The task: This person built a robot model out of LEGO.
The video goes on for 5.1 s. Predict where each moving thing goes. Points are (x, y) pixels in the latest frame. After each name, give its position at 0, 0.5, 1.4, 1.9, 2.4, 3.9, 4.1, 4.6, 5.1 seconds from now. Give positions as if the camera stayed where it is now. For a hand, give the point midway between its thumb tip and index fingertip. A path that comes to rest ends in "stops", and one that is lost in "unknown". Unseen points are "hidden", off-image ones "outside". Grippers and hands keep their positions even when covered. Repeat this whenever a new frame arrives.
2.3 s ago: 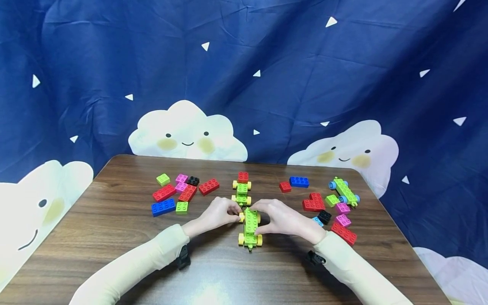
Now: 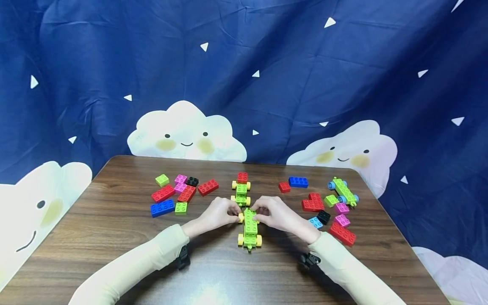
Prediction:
small square red LEGO brick: (284, 187) (284, 187) (284, 187) (284, 187) (284, 186) (275, 197) (271, 199) (263, 203) (257, 206)
right hand: (257, 214) (258, 215) (263, 204) (286, 187) (288, 186) (279, 197) (275, 199) (266, 203) (260, 206)

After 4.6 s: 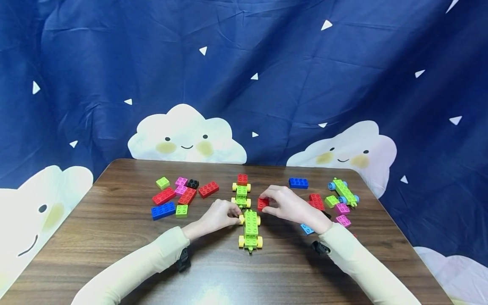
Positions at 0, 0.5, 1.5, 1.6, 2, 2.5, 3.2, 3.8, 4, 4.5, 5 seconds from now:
small square red LEGO brick: (263, 204) (257, 207) (252, 212) stops
right hand: (266, 205) (261, 208) (256, 213) (256, 214) (256, 214) (255, 215) (254, 215) (255, 214) stops

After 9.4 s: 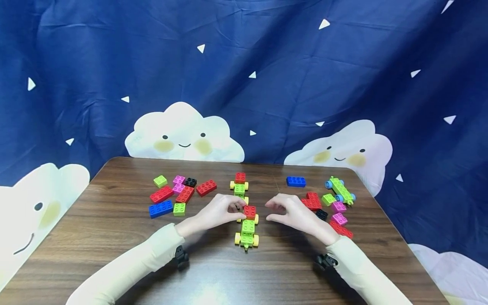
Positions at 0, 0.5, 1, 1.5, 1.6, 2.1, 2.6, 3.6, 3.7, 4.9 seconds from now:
lime green LEGO car base with yellow wheels: (247, 233) (252, 231) (256, 228) (258, 225) (258, 225) (260, 218) (263, 208) (265, 200) stops
long lime green LEGO brick: (249, 223) (253, 222) (258, 218) (260, 215) (260, 215) (261, 209) (264, 199) (266, 192) stops
small square red LEGO brick: (249, 211) (254, 210) (259, 207) (261, 204) (261, 204) (263, 198) (264, 190) (266, 182) stops
light blue LEGO plate: (312, 221) (312, 221) (307, 225) (303, 225) (302, 225) (297, 231) (287, 234) (257, 229) (254, 228) (245, 224)
left hand: (253, 211) (256, 210) (261, 208) (264, 203) (264, 203) (266, 197) (268, 189) (270, 182) (270, 181) (248, 178)
right hand: (272, 212) (297, 220) (308, 225) (309, 224) (309, 226) (306, 230) (297, 233) (267, 231) (265, 231) (258, 229)

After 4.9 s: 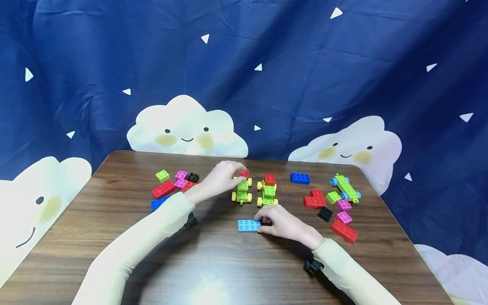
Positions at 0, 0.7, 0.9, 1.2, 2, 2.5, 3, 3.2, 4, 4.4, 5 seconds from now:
long red LEGO brick: (209, 183) (209, 183) (209, 183) (210, 183) (213, 188) (216, 200) (230, 216) (233, 218) (237, 221) stops
left hand: (251, 175) (219, 180) (218, 182) (219, 185) (224, 186) (226, 199) (240, 216) (243, 218) (248, 221) stops

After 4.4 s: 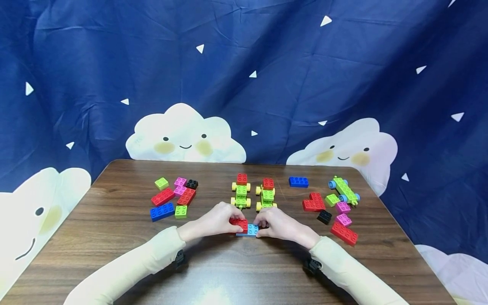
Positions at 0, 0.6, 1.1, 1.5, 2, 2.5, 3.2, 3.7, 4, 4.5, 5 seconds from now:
long red LEGO brick: (344, 234) (344, 234) (344, 234) (344, 234) (344, 234) (344, 234) (344, 234) (344, 234) (339, 235) (333, 234) (301, 229)
right hand: (260, 231) (261, 231) (261, 231) (262, 231) (261, 231) (272, 225) (319, 215) (338, 228) (332, 230) (331, 233) (300, 228)

